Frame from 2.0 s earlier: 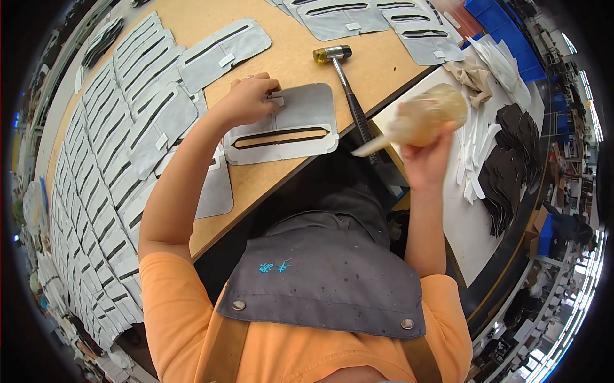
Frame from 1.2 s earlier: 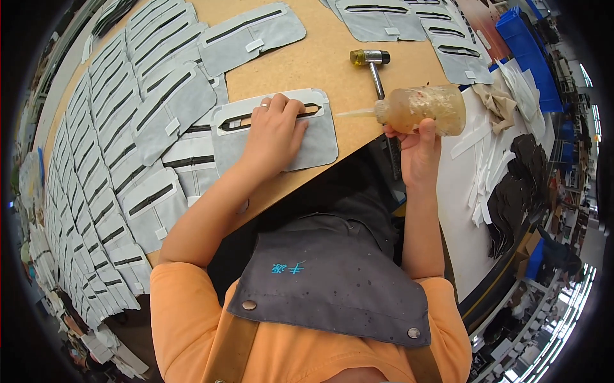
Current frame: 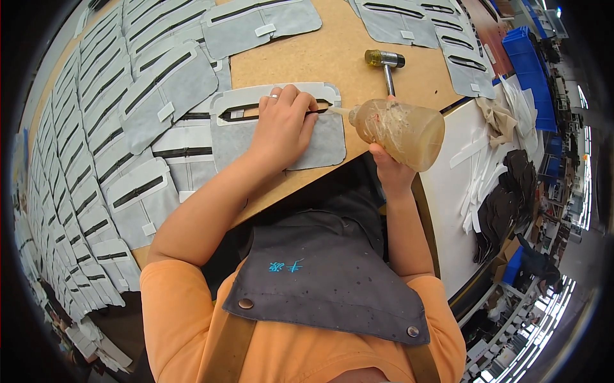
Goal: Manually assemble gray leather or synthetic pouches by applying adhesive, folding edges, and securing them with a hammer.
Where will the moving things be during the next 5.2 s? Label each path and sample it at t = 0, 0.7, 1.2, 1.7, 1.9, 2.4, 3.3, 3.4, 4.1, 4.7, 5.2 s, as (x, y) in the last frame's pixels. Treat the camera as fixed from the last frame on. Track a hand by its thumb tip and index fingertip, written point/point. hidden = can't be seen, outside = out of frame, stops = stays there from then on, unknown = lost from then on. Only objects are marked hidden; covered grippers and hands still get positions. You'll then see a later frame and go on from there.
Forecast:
translucent amber glue bottle: (398, 130) (409, 101) (397, 100) (477, 165) (458, 195) (464, 197) stops
gray slotted pouch panel: (277, 128) (279, 128) (279, 130) (278, 123) (300, 123) (395, 43) (413, 41) stops
gray slotted pouch panel: (261, 22) (261, 22) (261, 22) (261, 22) (261, 22) (261, 22) (305, 125) (303, 132) (302, 141) (298, 139) (310, 138)
left hand: (310, 117)/(309, 111) (312, 117)/(312, 110) (312, 119)/(312, 111) (306, 117)/(304, 112) (316, 123)/(317, 118) (295, 62)/(302, 46) (309, 137)/(318, 130) (323, 182)/(328, 170) (335, 140)/(345, 122) (335, 140)/(350, 118) (255, 119)/(260, 98)
right hand: (358, 146)/(393, 105) (404, 106)/(405, 90) (373, 114)/(391, 90) (494, 165)/(477, 152) (457, 187)/(482, 174) (427, 47)/(426, 32) (373, 90)/(359, 99) (355, 100)/(349, 101) (354, 116)/(351, 97) (360, 140)/(361, 127) (310, 146)/(305, 129)

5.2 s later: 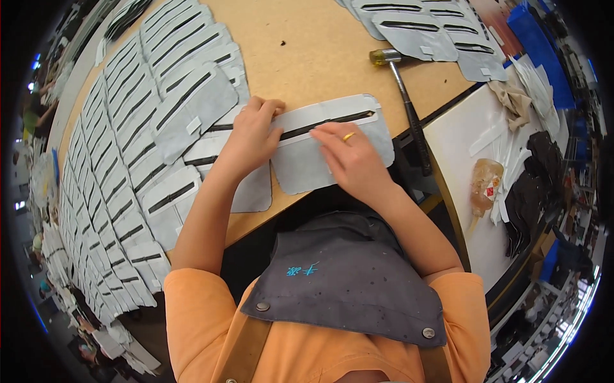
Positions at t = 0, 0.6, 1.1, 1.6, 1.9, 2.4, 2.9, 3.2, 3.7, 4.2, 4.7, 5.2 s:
gray slotted pouch panel: (331, 142) (340, 143) (340, 143) (339, 141) (338, 137) (334, 133) (336, 134) (335, 133) (339, 130) (324, 137) stops
left hand: (276, 127)/(279, 108) (283, 120)/(283, 117) (279, 120)/(280, 114) (280, 119)/(280, 112) (279, 117)/(280, 110) (308, 164)/(308, 149) (310, 167)/(312, 149) (332, 157)/(338, 137) (342, 149)/(352, 129) (345, 120)/(347, 106) (339, 122)/(354, 110) (326, 132)/(341, 120)
right hand: (328, 147)/(322, 131) (307, 155)/(294, 138) (309, 157)/(287, 141) (309, 152)/(289, 136) (313, 144)/(284, 138) (304, 127)/(293, 124) (304, 140)/(287, 134) (333, 102)/(324, 86) (331, 75)/(330, 72) (375, 114)/(369, 98) (365, 120)/(361, 106) (372, 120)/(362, 110)

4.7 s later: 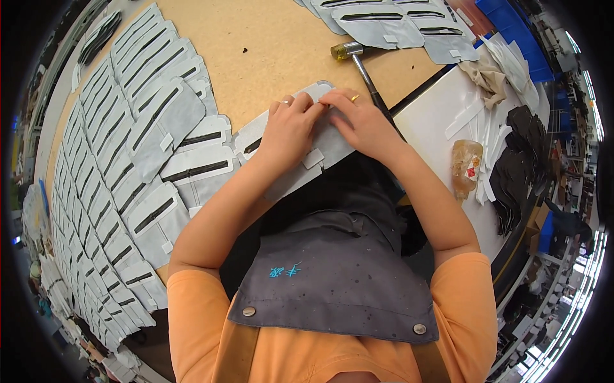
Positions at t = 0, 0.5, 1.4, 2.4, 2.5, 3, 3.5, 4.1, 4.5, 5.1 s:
mallet with yellow and black head: (369, 86) (369, 86) (369, 86) (369, 86) (369, 86) (369, 86) (388, 82) (346, 105) (355, 88) (341, 54)
gray slotted pouch panel: (297, 141) (298, 139) (298, 144) (303, 141) (301, 142) (301, 141) (303, 141) (303, 142) (305, 144) (296, 115)
left hand: (309, 121)/(323, 107) (297, 133)/(311, 118) (283, 141)/(291, 132) (277, 143)/(282, 129) (274, 148)/(278, 134) (251, 170)/(254, 159) (289, 166)/(295, 151) (293, 175)/(298, 153) (282, 135)/(281, 120) (320, 171)/(314, 172)
right hand: (335, 115)/(329, 102) (342, 114)/(331, 106) (310, 134)/(303, 132) (299, 139)/(291, 126) (298, 140)/(289, 130) (288, 154)/(272, 153) (385, 84)/(391, 69) (351, 136)/(332, 97) (350, 95)/(342, 66) (348, 125)/(343, 116)

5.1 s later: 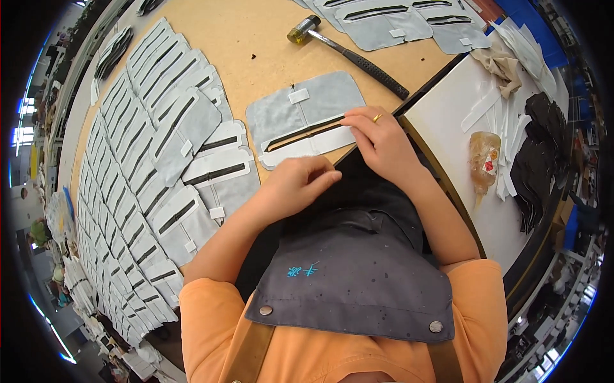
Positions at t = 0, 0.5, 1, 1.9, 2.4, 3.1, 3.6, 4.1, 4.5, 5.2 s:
left hand: (333, 171)/(329, 173) (335, 135)/(336, 120) (338, 131)/(342, 124) (317, 148)/(327, 137) (299, 153)/(304, 142) (299, 158)/(313, 143) (301, 155)/(310, 144) (302, 159)/(312, 148) (299, 159)/(311, 144) (301, 159)/(315, 144)
right hand: (359, 124)/(353, 116) (365, 127)/(362, 116) (366, 126)/(360, 118) (353, 139)/(342, 132) (326, 151)/(324, 136) (328, 150)/(321, 140) (329, 149)/(323, 142) (329, 152)/(323, 147) (330, 150)/(325, 143) (332, 153)/(329, 134)

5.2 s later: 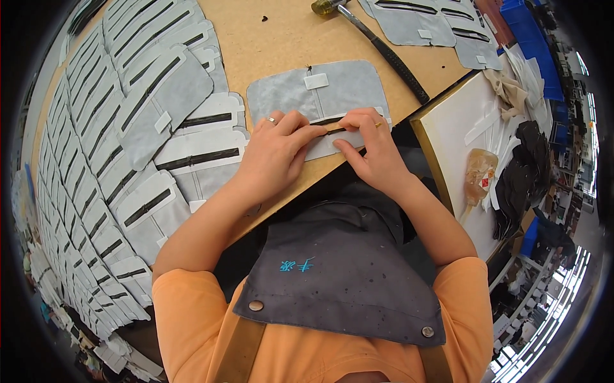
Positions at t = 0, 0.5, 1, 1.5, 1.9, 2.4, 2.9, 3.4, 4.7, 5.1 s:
mallet with yellow and black head: (374, 40) (374, 40) (374, 40) (374, 40) (374, 40) (374, 40) (387, 50) (398, 162) (397, 159) (390, 163)
left hand: (301, 145)/(321, 131) (298, 148)/(325, 133) (299, 150)/(309, 134) (284, 157)/(294, 144) (284, 158)/(289, 143) (280, 166)/(281, 159) (305, 157)/(308, 145) (308, 161)/(329, 142) (319, 160)/(340, 137) (321, 162)/(339, 137)
right hand: (338, 144)/(341, 123) (340, 145)/(338, 133) (324, 150)/(324, 130) (325, 149)/(318, 139) (314, 155)/(311, 135) (322, 151)/(313, 140) (386, 57)/(384, 44) (404, 187)/(398, 157) (403, 178)/(398, 147) (400, 184)/(387, 153)

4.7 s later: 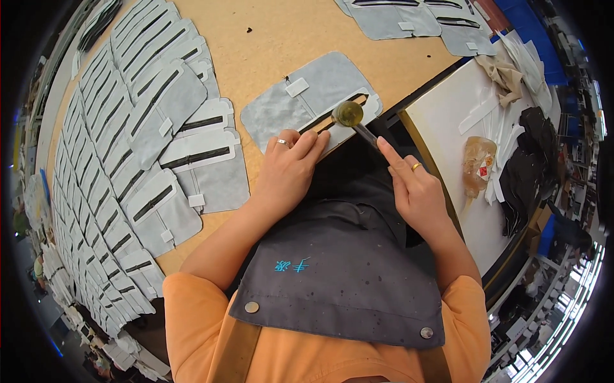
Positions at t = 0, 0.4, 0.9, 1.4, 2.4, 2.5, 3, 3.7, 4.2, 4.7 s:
mallet with yellow and black head: (383, 150) (375, 155) (380, 160) (383, 150) (364, 162) (363, 160) (382, 150) (377, 163) (363, 162) (402, 158)
left hand: (309, 157)/(327, 133) (311, 158)/(326, 133) (307, 154)/(326, 130) (307, 163)/(321, 139) (309, 175)/(317, 151) (312, 182)/(323, 155) (321, 191)/(324, 164) (322, 192)/(325, 165) (323, 193)/(326, 166) (318, 191)/(322, 166)
right hand: (393, 171)/(381, 137) (391, 177)/(371, 145) (390, 185)/(376, 151) (395, 176)/(382, 137) (370, 189)/(360, 154) (371, 186)/(363, 149) (388, 180)/(390, 135) (371, 190)/(364, 149) (377, 190)/(361, 150) (389, 181)/(393, 141)

